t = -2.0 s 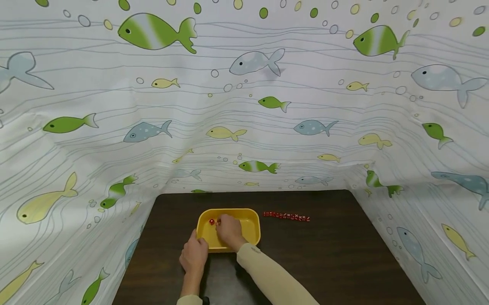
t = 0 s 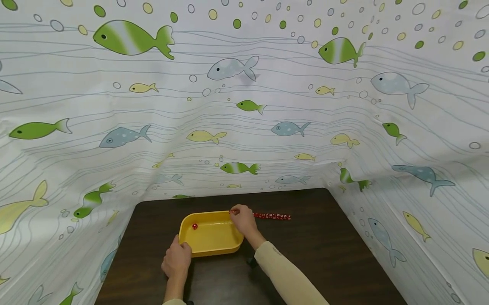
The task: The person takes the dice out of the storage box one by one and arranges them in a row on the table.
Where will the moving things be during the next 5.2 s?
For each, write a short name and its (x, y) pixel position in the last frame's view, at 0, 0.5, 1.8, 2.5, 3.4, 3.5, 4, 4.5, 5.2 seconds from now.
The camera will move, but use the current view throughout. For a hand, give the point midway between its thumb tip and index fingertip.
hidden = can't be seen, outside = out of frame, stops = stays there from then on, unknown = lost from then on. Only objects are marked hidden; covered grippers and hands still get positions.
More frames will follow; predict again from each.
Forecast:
small red die: (235, 212) (253, 204) (290, 207) (294, 213) stops
right hand: (226, 214) (246, 206) (287, 208) (293, 214) (291, 215) (292, 215) (293, 215) (278, 210) (242, 209)

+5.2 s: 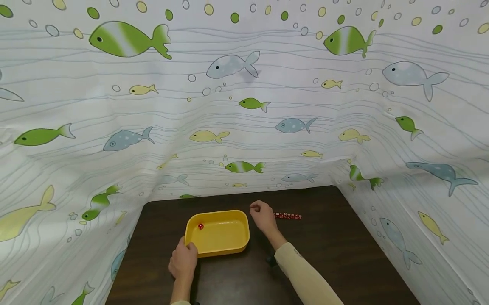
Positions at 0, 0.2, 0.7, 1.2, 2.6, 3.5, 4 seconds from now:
right hand: (246, 210) (237, 209) (218, 218) (204, 229) (194, 232) (199, 235) (202, 231)

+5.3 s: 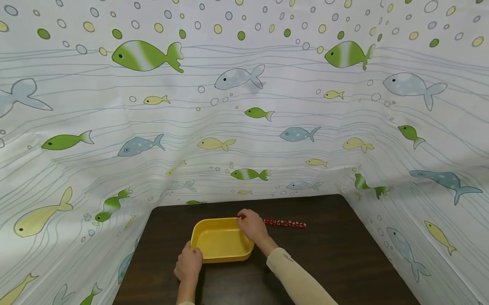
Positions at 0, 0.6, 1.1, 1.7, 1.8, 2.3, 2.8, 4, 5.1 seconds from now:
small red die: (242, 217) (258, 215) (273, 214) (288, 211) (292, 210) (306, 212) (313, 216) (309, 222) (309, 224)
right hand: (233, 220) (249, 218) (264, 214) (282, 212) (285, 211) (303, 212) (311, 217) (307, 223) (314, 222)

